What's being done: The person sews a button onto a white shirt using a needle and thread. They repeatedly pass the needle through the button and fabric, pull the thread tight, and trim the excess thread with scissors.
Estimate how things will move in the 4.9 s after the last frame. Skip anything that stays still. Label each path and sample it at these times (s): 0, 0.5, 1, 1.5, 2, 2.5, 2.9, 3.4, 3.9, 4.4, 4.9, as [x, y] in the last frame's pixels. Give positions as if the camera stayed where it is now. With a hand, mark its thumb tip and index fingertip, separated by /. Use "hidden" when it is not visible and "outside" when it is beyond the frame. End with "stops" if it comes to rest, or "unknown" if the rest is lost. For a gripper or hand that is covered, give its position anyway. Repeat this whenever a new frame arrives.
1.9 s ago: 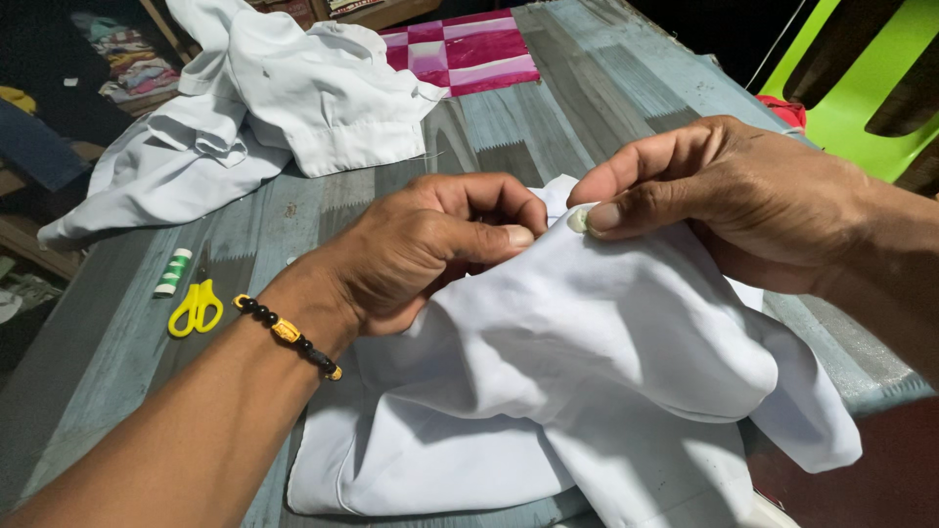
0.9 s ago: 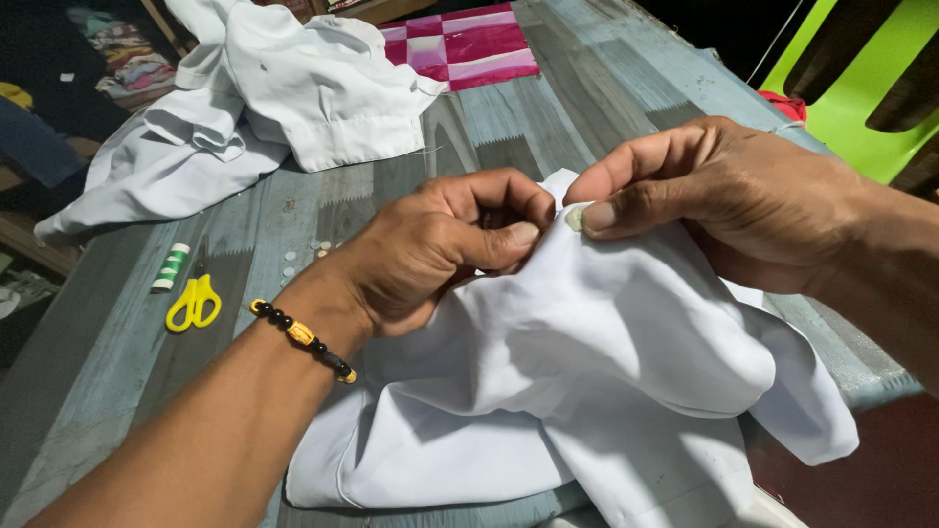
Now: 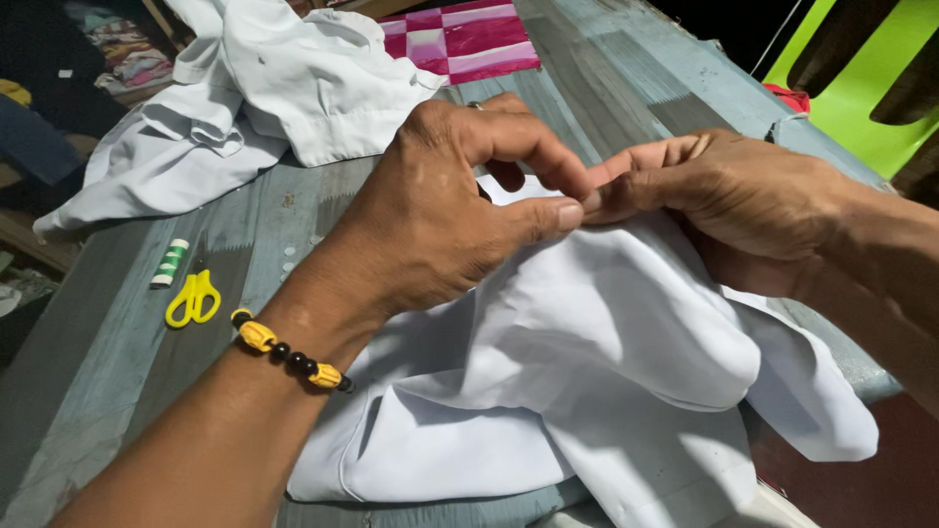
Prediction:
small white button with green stitches: [567, 214] [558, 217] [553, 219] [549, 221] [554, 235] [560, 248] [564, 258] [567, 257] [573, 258] [571, 258] [583, 223]
sewing needle with green thread: hidden [559, 205] hidden hidden hidden hidden [455, 126] hidden hidden hidden [558, 205]
left hand: [586, 218]/[577, 199] [581, 163]/[568, 172] [574, 199]/[577, 192] [563, 188]/[563, 188] [559, 209]/[564, 208] [552, 176]/[521, 185] [464, 145]/[471, 178] [393, 171]/[382, 208] [268, 177]/[232, 213] [220, 157]/[205, 176] [541, 214]/[539, 231]
right hand: [605, 199]/[590, 207] [590, 217]/[583, 218] [602, 208]/[583, 229] [565, 219]/[574, 224] [568, 216]/[555, 231] [568, 258]/[575, 262] [577, 259]/[573, 258] [577, 260]/[577, 254] [584, 263]/[588, 258] [577, 262]/[581, 257] [604, 235]/[585, 224]

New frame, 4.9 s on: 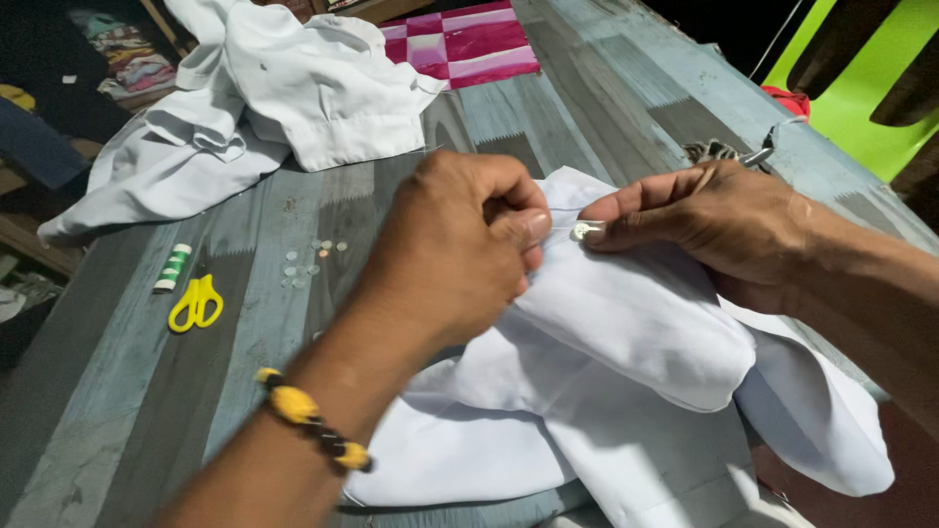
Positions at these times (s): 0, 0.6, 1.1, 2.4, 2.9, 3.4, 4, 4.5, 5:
white shirt: [587, 359] [588, 362] [588, 360] [595, 356] [594, 354] [624, 359] [617, 348] [612, 354] [597, 361]
small white button with green stitches: [584, 230] [579, 228] [577, 218] [583, 208] [579, 203] hidden hidden hidden [556, 230]
sewing needle with green thread: [559, 214] [552, 234] [558, 217] [563, 208] [559, 208] hidden hidden hidden [572, 249]
left hand: [543, 223]/[541, 239] [530, 231]/[522, 247] [544, 212]/[533, 235] [538, 205]/[524, 230] [540, 200]/[522, 234] [557, 228]/[567, 223] [556, 209]/[557, 212] [573, 216]/[547, 218] [547, 208]/[541, 241]
right hand: [605, 243]/[586, 232] [601, 236]/[585, 230] [607, 228]/[592, 218] [623, 213]/[608, 206] [615, 208]/[602, 203] [604, 225]/[603, 212] [595, 220]/[603, 208] [585, 223]/[587, 212] [569, 232]/[560, 218]

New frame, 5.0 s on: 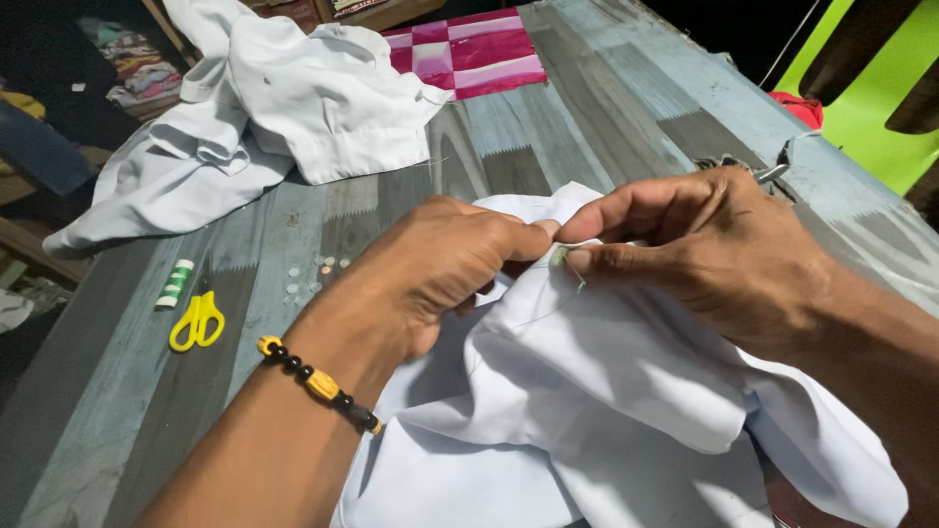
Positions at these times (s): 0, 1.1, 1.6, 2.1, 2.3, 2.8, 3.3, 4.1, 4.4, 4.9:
white shirt: [602, 393] [607, 359] [609, 358] [606, 335] [606, 322] [599, 310] [579, 308] [553, 310] stops
small white button with green stitches: [560, 257] [562, 183] [564, 196] [565, 188] [571, 186] [556, 182] [558, 195] [537, 203] [543, 198] [556, 222]
sewing needle with green thread: [577, 276] hidden hidden hidden hidden [549, 148] hidden hidden hidden [317, 233]
left hand: [552, 234]/[544, 266] [530, 139]/[538, 158] [542, 150]/[546, 165] [540, 134]/[551, 148] [546, 137]/[553, 150] [525, 140]/[525, 146] [410, 104]/[406, 108] [399, 151]/[409, 151] [346, 218]/[351, 212] [290, 250]/[294, 242]
right hand: [574, 260]/[565, 244] [593, 180]/[574, 164] [601, 198]/[586, 179] [596, 195]/[591, 175] [602, 189]/[594, 174] [586, 183]/[573, 169] [592, 191]/[580, 181] [570, 192]/[560, 183] [579, 185]/[560, 176] [583, 216]/[566, 208]

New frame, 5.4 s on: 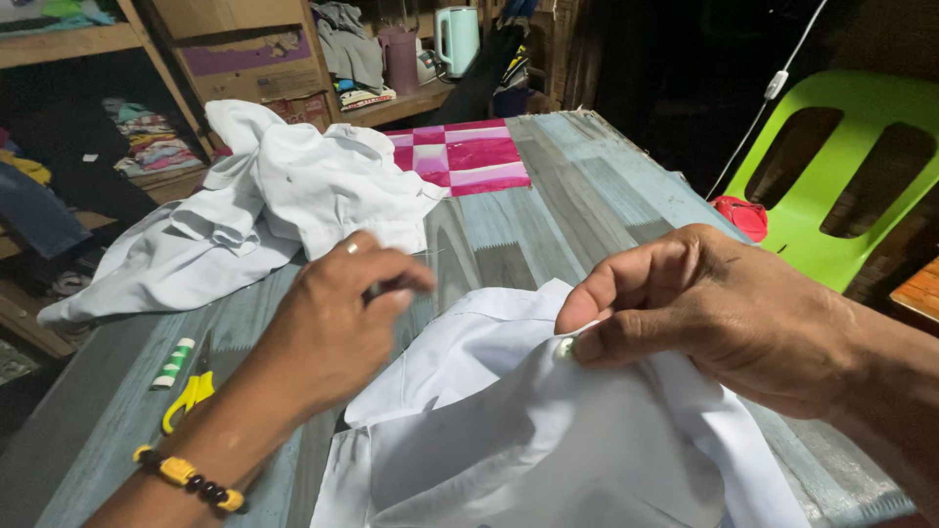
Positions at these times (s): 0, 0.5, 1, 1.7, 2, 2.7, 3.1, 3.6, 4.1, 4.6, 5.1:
white shirt: [565, 436] [579, 444] [594, 438] [594, 437] [594, 437] [595, 438] [595, 439] [595, 440] [595, 441] [602, 449] [605, 456]
small white button with green stitches: [566, 348] [573, 345] [594, 310] [593, 303] [594, 305] [594, 306] [588, 311] [582, 312] [580, 317] [574, 333] [568, 349]
sewing needle with green thread: [413, 294] [543, 229] hidden hidden hidden hidden hidden hidden hidden hidden hidden
left hand: [400, 298]/[425, 289] [532, 261]/[544, 260] [524, 312]/[547, 314] [522, 320]/[545, 321] [523, 319]/[549, 322] [525, 316]/[552, 318] [528, 326]/[553, 319] [536, 327]/[555, 320] [551, 317]/[557, 301] [597, 328]/[592, 320] [596, 317]/[586, 317]
right hand: [591, 348]/[576, 341] [609, 338]/[589, 323] [628, 298]/[608, 291] [622, 299]/[605, 293] [620, 300]/[605, 296] [624, 303]/[604, 300] [621, 306]/[599, 303] [612, 310]/[591, 307] [604, 317]/[589, 312] [598, 329]/[592, 328] [594, 345]/[594, 346]

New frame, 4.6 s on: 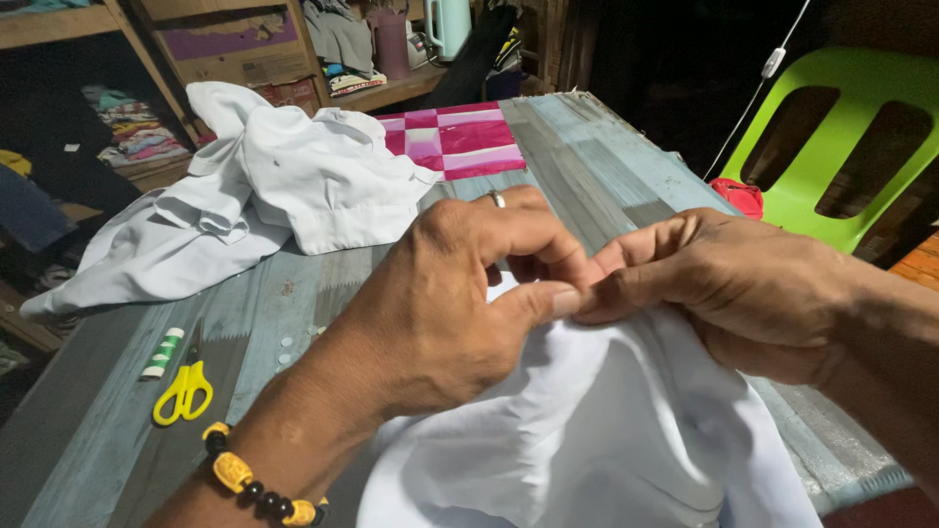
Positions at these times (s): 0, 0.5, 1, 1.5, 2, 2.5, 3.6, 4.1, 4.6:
white shirt: [594, 421] [597, 427] [608, 424] [611, 429] [598, 424] [587, 420] [550, 421] stops
small white button with green stitches: [565, 307] [559, 323] hidden hidden hidden [560, 311] [560, 336] [563, 347] [567, 337]
sewing needle with green thread: hidden hidden hidden hidden [554, 278] [467, 284] hidden [182, 243] [177, 224]
left hand: [586, 296]/[582, 289] [586, 286]/[576, 287] [559, 273]/[560, 283] [517, 311]/[557, 287] [537, 231]/[532, 244] [432, 224]/[471, 269] [245, 311]/[258, 328] [309, 244]/[302, 280] [384, 273]/[371, 311]
right hand: [589, 302]/[583, 301] [585, 318]/[586, 319] [566, 307]/[553, 316] [565, 324]/[563, 324] [579, 311]/[574, 318] [581, 310]/[565, 311] [566, 331]/[567, 335] [568, 344]/[576, 343] [571, 334]/[580, 338]

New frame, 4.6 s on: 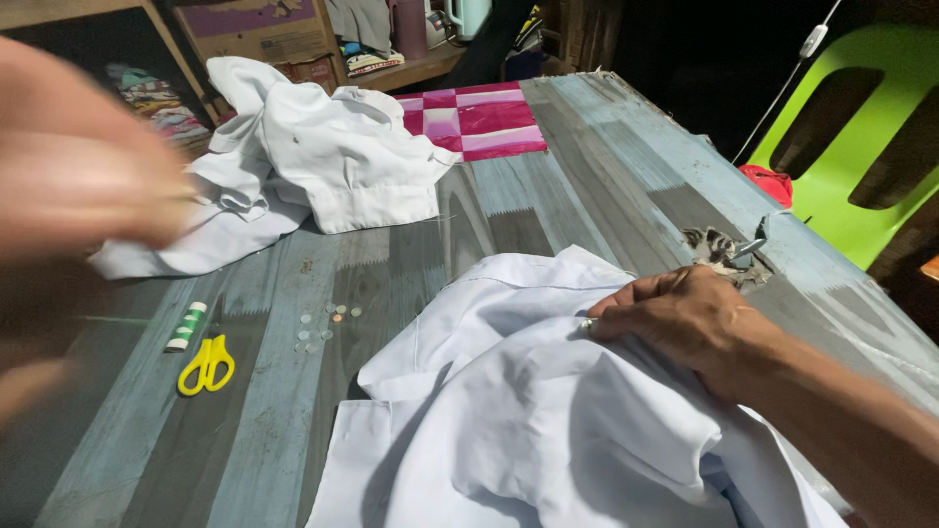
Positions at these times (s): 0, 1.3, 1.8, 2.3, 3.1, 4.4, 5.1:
white shirt: [565, 408] [597, 416] [606, 415] [606, 414] [593, 410] [583, 417] [586, 418]
small white button with green stitches: [585, 326] [563, 304] [557, 309] [557, 305] [558, 311] [566, 303] [572, 310]
sewing needle with green thread: [205, 201] [549, 317] hidden hidden [557, 296] [549, 290] [531, 290]
left hand: [406, 255]/[393, 293] [528, 320]/[530, 339] [538, 315]/[521, 321] [542, 351]/[541, 347] [546, 283]/[545, 298] [541, 289]/[532, 301] [507, 283]/[503, 295]
right hand: [590, 322]/[599, 327] [585, 312]/[575, 309] [577, 309]/[569, 304] [585, 312]/[574, 305] [578, 308]/[562, 297] [588, 301]/[569, 293] [595, 311]/[580, 300]

